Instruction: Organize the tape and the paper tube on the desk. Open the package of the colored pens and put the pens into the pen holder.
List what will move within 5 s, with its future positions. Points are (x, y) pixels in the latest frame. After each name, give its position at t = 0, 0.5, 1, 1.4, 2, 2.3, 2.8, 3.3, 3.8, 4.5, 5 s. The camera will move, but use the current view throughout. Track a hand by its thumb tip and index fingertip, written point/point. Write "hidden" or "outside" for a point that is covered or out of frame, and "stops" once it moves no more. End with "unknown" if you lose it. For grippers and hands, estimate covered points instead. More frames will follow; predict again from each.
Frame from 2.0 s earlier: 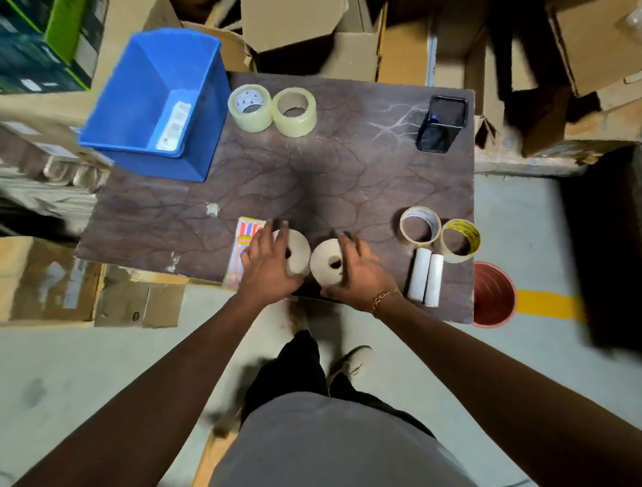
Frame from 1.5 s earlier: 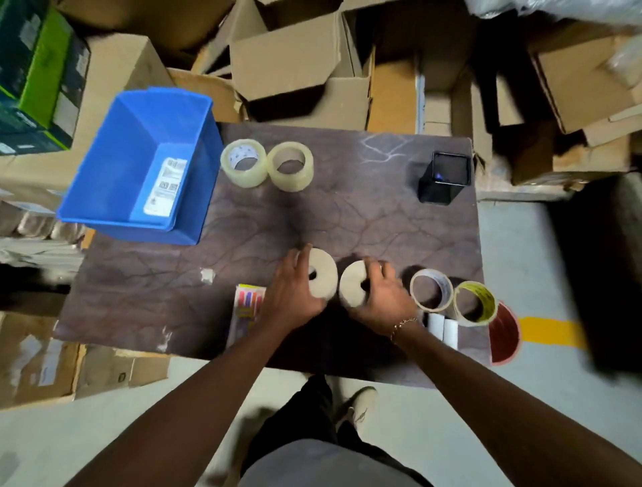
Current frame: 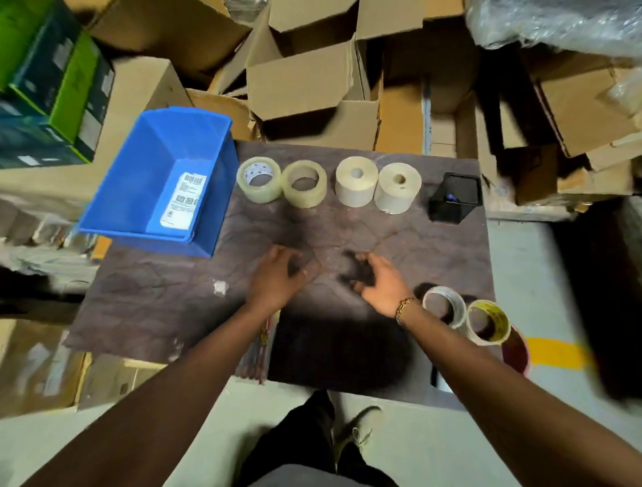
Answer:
pen package with yellow header: (258, 351) (253, 345) (247, 336) (271, 307) (255, 263) (271, 241) (279, 222) (301, 211) (360, 275) (405, 323) (404, 329)
bunch of red, orange and purple pens: (258, 356) (248, 345) (232, 335) (250, 310) (227, 293) (248, 273) (253, 273) (272, 296) (388, 345) (503, 285) (505, 209)
left hand: (307, 272)/(300, 258) (254, 346)/(255, 339) (250, 353)/(259, 349) (267, 314)/(279, 297) (264, 274)/(288, 255) (267, 254)/(289, 231) (281, 250)/(297, 229) (296, 244)/(316, 214) (356, 284)/(377, 268) (416, 321)/(402, 326) (468, 223)/(473, 228)
right hand: (351, 286)/(356, 261) (273, 371)/(273, 361) (253, 368)/(259, 357) (277, 333)/(274, 319) (273, 292)/(258, 273) (268, 324)/(249, 301) (269, 309)/(257, 279) (267, 297)/(268, 283) (367, 345)/(370, 353) (480, 269)/(470, 293) (487, 188)/(471, 210)

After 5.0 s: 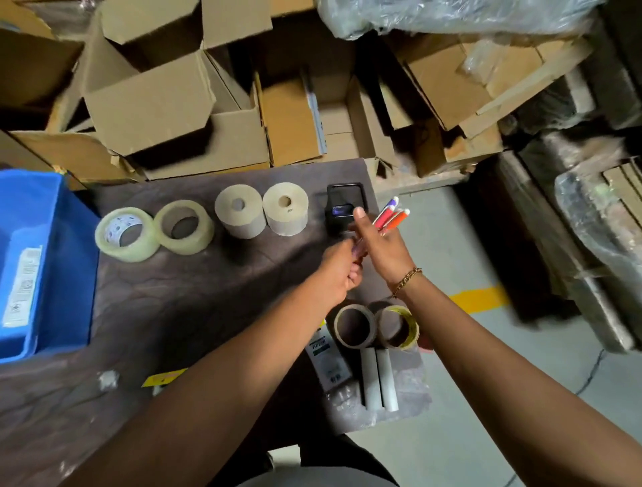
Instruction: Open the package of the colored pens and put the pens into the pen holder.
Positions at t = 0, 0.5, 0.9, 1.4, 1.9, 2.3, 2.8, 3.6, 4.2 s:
pen package with folded yellow header: (167, 383) (167, 383) (167, 383) (167, 383) (167, 383) (179, 419) (217, 357) (301, 318) (316, 299)
bunch of red, orange and purple pens: (379, 227) (378, 177) (356, 194) stops
bunch of green, blue and orange pens: hidden hidden hidden hidden hidden (154, 447) (194, 393) (293, 387) (305, 401)
left hand: (354, 242)/(356, 251) (327, 194)/(335, 200) (331, 202)/(336, 209) (299, 222)/(302, 224) (155, 348)/(160, 344) (153, 442)/(157, 432) (190, 397)/(210, 364) (298, 371)/(313, 346) (315, 359)/(338, 330)
right hand: (357, 211)/(351, 231) (365, 159)/(373, 178) (340, 197)/(353, 196) (359, 190)/(367, 189) (203, 391)/(204, 380) (162, 464)/(161, 441) (209, 432)/(194, 428) (297, 442)/(281, 395) (298, 421)/(289, 393)

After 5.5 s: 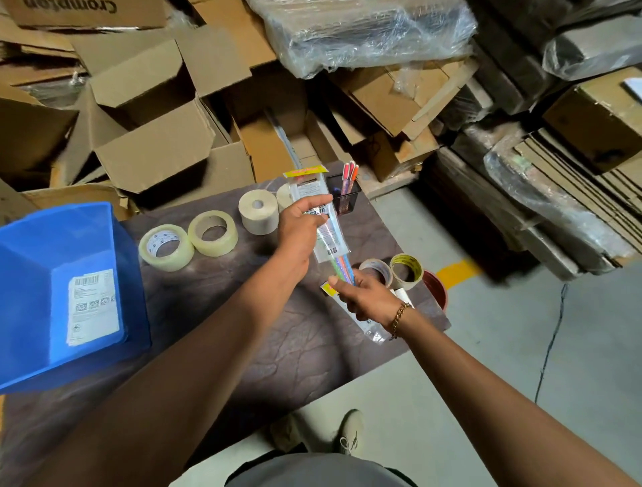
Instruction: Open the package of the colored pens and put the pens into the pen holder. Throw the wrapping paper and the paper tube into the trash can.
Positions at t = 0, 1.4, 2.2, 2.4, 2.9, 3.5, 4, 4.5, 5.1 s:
pen package with yellow header: (361, 316) (361, 316) (361, 316) (361, 316) (361, 316) (361, 316) (361, 316) (340, 308) (346, 273)
pen package with folded yellow header: (320, 215) (339, 301) (349, 303) (349, 303) (349, 303) (349, 303) (361, 318) (342, 320) (346, 285)
bunch of green, blue and orange pens: (340, 263) (395, 261) (361, 170) (350, 175) (341, 182) stops
white paper tube: (397, 312) (397, 312) (397, 312) (397, 312) (397, 312) (397, 312) (395, 313) (355, 326) (366, 291)
white paper tube: (403, 298) (403, 298) (403, 298) (403, 298) (403, 298) (403, 298) (404, 304) (368, 321) (379, 286)
left hand: (325, 221)/(331, 199) (367, 273)/(374, 288) (325, 180)/(332, 186) (327, 178)/(329, 187) (332, 173)/(336, 184) (332, 247)/(337, 254) (347, 305)/(350, 319) (357, 321)/(358, 313) (362, 297)/(364, 280)
right hand: (328, 277)/(337, 287) (390, 226)/(374, 259) (350, 151)/(356, 165) (335, 162)/(343, 176) (333, 173)/(341, 180) (400, 236)/(400, 240) (403, 308)/(400, 307) (364, 326)/(361, 319) (378, 299)/(371, 281)

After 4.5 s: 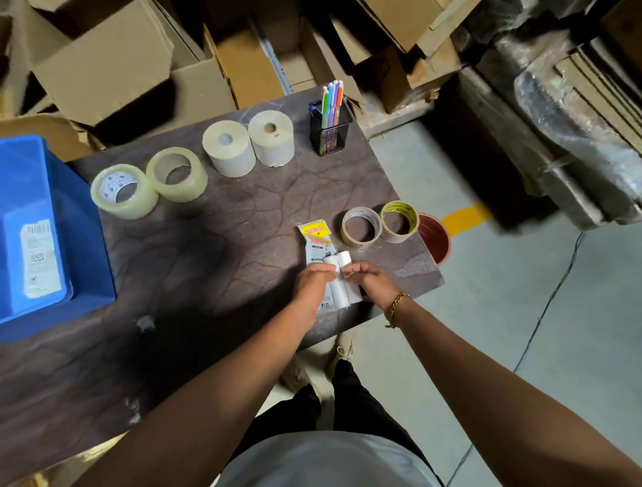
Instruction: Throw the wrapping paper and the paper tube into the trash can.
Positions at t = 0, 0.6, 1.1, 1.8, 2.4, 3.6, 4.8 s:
pen package with yellow header: (323, 261) (326, 223) (459, 159) (439, 234) (412, 236) stops
pen package with folded yellow header: (321, 276) (319, 239) (472, 173) (459, 229) (440, 225) stops
white paper tube: (336, 282) (343, 247) (494, 177) (469, 230) (461, 213) stops
white paper tube: (350, 277) (360, 241) (506, 176) (470, 230) hidden hidden hidden
tape core with white lining: (360, 228) (360, 228) (360, 228) hidden hidden (366, 222) (425, 235)
tape core with yellow lining: (398, 221) (398, 221) (398, 221) (398, 221) hidden (395, 221) (438, 236)
left hand: (337, 278)/(338, 269) (337, 254)/(340, 234) (489, 186)/(499, 163) (466, 224)/(471, 222) (436, 225)/(441, 228) (377, 244)/(351, 204) (433, 241)/(419, 226)
right hand: (345, 282)/(341, 275) (356, 257)/(349, 236) (505, 190)/(502, 165) (471, 230)/(464, 226) (452, 236)/(443, 234) (397, 242)/(387, 195) (436, 236)/(443, 223)

